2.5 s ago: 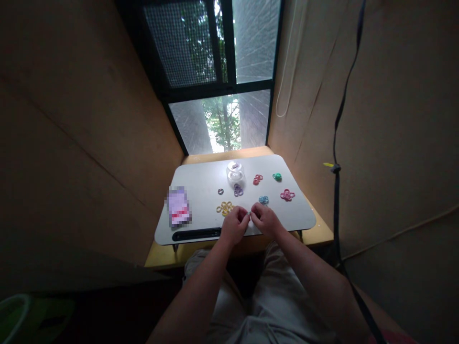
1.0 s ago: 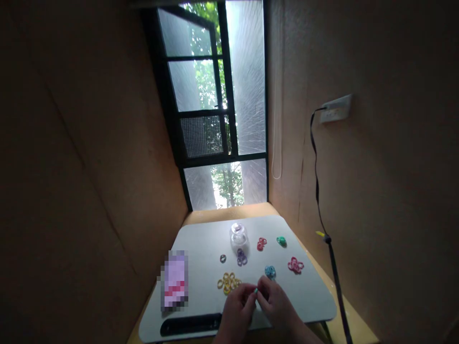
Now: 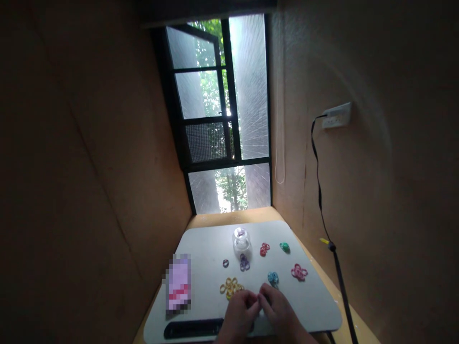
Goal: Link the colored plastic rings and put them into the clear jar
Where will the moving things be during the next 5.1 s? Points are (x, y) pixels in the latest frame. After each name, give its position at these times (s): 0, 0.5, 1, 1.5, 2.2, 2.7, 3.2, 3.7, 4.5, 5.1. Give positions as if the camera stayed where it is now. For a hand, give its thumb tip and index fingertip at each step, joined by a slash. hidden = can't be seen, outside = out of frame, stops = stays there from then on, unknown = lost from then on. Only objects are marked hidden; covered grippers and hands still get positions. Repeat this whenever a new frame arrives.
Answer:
left hand: (261, 298)/(259, 305) (260, 306)/(259, 310) (259, 303)/(259, 308) (258, 304)/(257, 307) (258, 304)/(257, 307) (257, 304)/(256, 302) (255, 298)/(253, 299) (255, 298)/(254, 300) (255, 299)/(254, 307) (255, 304)/(250, 312)

